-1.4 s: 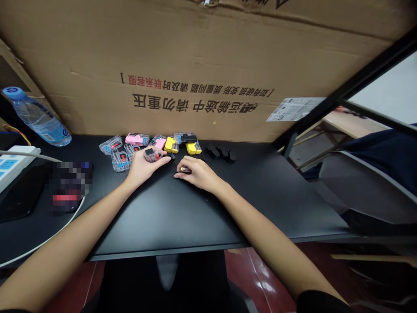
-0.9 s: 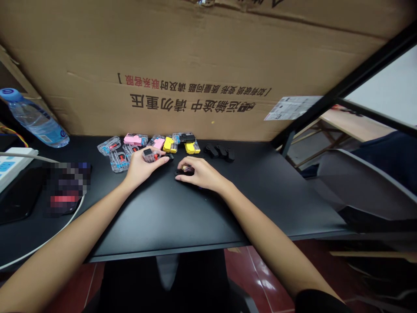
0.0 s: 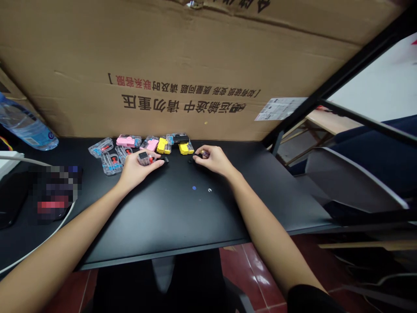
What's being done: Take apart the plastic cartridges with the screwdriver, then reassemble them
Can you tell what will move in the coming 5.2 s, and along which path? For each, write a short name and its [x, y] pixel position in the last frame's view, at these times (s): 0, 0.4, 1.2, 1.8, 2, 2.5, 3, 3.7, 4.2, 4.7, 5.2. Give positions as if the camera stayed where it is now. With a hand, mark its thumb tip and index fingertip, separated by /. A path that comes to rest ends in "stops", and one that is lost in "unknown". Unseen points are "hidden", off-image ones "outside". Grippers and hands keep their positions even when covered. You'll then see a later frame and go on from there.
small purple screwdriver: [203, 155] [198, 158] [208, 151] [185, 167] [191, 163] [183, 169] [186, 167] [186, 169] [187, 167] [183, 170] [185, 171]
clear plastic cartridge with red insert: [147, 159] [149, 160] [153, 163] [161, 167] [163, 163] [165, 166] stops
black cartridge cover: [165, 159] [166, 160] [168, 165] [170, 174] stops
left hand: [165, 160]/[160, 157] [166, 162]/[162, 159] [168, 167]/[165, 163] [169, 177]/[168, 165] [166, 174]/[165, 165] [168, 174]/[166, 168] [167, 175]/[165, 171] stops
right hand: [194, 157]/[196, 156] [191, 162]/[191, 160] [201, 152]/[198, 156] [175, 172]/[172, 168] [179, 167]/[177, 167] [174, 173]/[173, 174] [176, 170]/[173, 168] [177, 169]/[177, 173] [174, 171]/[176, 169] [174, 174]/[174, 175] [176, 175]/[175, 176]

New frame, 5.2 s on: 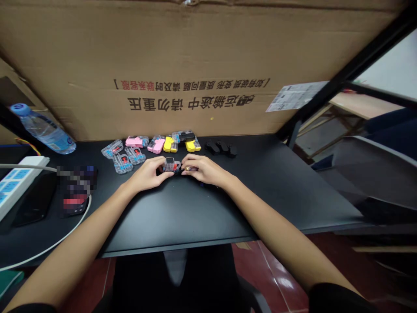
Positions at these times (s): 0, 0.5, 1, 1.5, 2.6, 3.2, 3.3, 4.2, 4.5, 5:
small purple screwdriver: [191, 169] [216, 141] [218, 142] [221, 140] [206, 146] [189, 139] [191, 143] [196, 150] [197, 153] [226, 148]
clear plastic cartridge with red insert: [171, 165] [169, 164] [170, 164] [170, 164] hidden [142, 159] stops
black cartridge cover: [180, 171] [203, 139] [210, 144] [213, 144] hidden hidden hidden hidden hidden hidden
clear plastic cartridge with red insert: [180, 136] [180, 136] [180, 136] [180, 136] [180, 136] [176, 130] [176, 132] [164, 154] [165, 160] [163, 161]
black cartridge cover: [188, 136] [188, 136] [188, 136] [188, 136] [188, 136] [184, 132] [184, 136] [178, 152] [183, 160] [178, 164]
left hand: [173, 172]/[169, 170] [169, 171]/[171, 153] [171, 170]/[173, 154] [171, 170]/[172, 154] [154, 164]/[158, 163] [164, 168]/[169, 168] [164, 164]/[167, 157] [151, 151]/[161, 145] [168, 165]/[169, 151] [167, 164]/[160, 165]
right hand: [182, 173]/[181, 173] [203, 144]/[205, 133] [212, 145]/[213, 140] [211, 140]/[213, 138] [201, 146]/[198, 140] [187, 140]/[183, 130] [183, 141]/[181, 131] [181, 150]/[179, 148] [181, 151]/[176, 153] [212, 131]/[208, 138]

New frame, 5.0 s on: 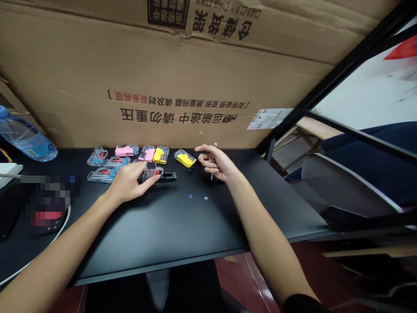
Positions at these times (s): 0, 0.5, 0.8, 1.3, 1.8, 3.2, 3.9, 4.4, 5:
small purple screwdriver: [212, 161] [218, 155] [215, 150] [199, 155] [186, 170] [183, 172] [181, 175] [178, 175] [185, 175]
clear plastic cartridge with red insert: [153, 173] [152, 173] [154, 176] [154, 177] [158, 180] stops
black cartridge cover: [167, 177] [164, 178] [168, 179] [168, 180] [172, 185] [172, 186] stops
clear cartridge with yellow cover: [185, 158] [185, 158] [185, 158] [177, 156] stops
left hand: [157, 176]/[150, 176] [157, 176]/[143, 180] [160, 183]/[144, 182] [160, 182]/[148, 180] [163, 188]/[160, 178] [169, 192]/[169, 182] stops
right hand: [200, 145]/[197, 151] [212, 141]/[211, 147] [219, 135]/[211, 149] [192, 148]/[190, 155] [175, 158]/[177, 175] [174, 157]/[175, 177] [170, 165]/[170, 181] [169, 161]/[171, 178] [178, 162]/[176, 178]

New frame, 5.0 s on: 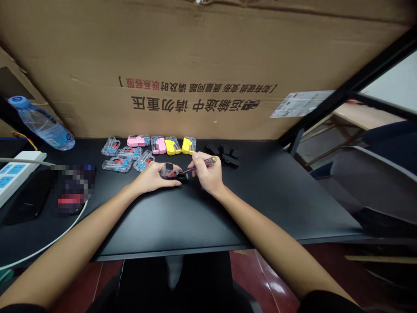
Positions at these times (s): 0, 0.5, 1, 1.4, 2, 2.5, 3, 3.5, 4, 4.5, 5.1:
left hand: [181, 184]/[182, 172] [181, 184]/[182, 172] [181, 184]/[181, 172] [181, 186]/[181, 172] [180, 188]/[182, 172] [180, 187]/[181, 173] [181, 189]/[182, 175] [182, 190]/[179, 181] [182, 190]/[183, 178] [181, 190]/[182, 177] [180, 186]/[181, 172]
right hand: [192, 152]/[189, 169] [193, 153]/[189, 170] [196, 153]/[190, 169] [195, 152]/[186, 168] [190, 148]/[184, 168] [190, 147]/[186, 167] [188, 148]/[185, 166] [183, 154]/[180, 172] [190, 149]/[186, 169] [188, 151]/[186, 170] [196, 145]/[192, 161]

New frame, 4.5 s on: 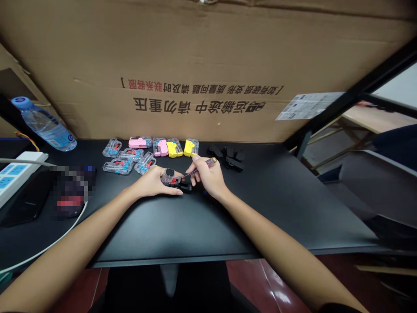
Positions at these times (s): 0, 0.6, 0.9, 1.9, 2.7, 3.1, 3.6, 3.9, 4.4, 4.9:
small purple screwdriver: [199, 168] [202, 163] [210, 158] [207, 162] [244, 180] [243, 182] [212, 174] [218, 159] [203, 170] [202, 170]
clear plastic cartridge with red insert: [172, 178] [171, 175] [169, 173] [168, 171] [165, 166] [164, 167] [165, 166] [163, 162] [167, 168] [168, 168]
black cartridge cover: [185, 185] [184, 183] [183, 180] [182, 174] [180, 167] [179, 168] [180, 166] [177, 163] [179, 169] [179, 170]
left hand: [182, 194]/[183, 180] [181, 190]/[183, 175] [182, 187]/[180, 173] [180, 180]/[179, 170] [177, 172]/[176, 164] [177, 173]/[176, 165] [177, 172]/[176, 164] [173, 167]/[169, 152] [174, 173]/[174, 153] [175, 175]/[175, 154]
right hand: [190, 154]/[187, 173] [198, 147]/[194, 164] [203, 143]/[201, 162] [207, 145]/[199, 163] [224, 170]/[239, 176] [228, 174]/[240, 179] [206, 162]/[212, 169] [206, 162]/[203, 165] [193, 173]/[193, 172] [190, 173]/[192, 174]

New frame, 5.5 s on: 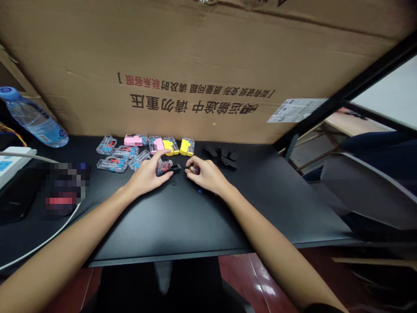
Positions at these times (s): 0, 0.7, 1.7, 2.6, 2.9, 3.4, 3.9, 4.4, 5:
small purple screwdriver: [195, 170] [183, 183] [202, 155] [198, 161] [195, 167] [190, 172] stops
left hand: [171, 172]/[171, 152] [169, 169]/[169, 150] [168, 167]/[168, 150] [174, 173]/[171, 146] [174, 173]/[173, 147] [174, 173]/[173, 161] [172, 173]/[169, 167] stops
right hand: [187, 172]/[186, 169] [173, 184]/[170, 181] [196, 155]/[193, 156] [194, 164]/[193, 165] [184, 166]/[183, 169] [181, 177]/[180, 174] [181, 176]/[174, 175] [181, 176]/[175, 175] [180, 176]/[175, 171]

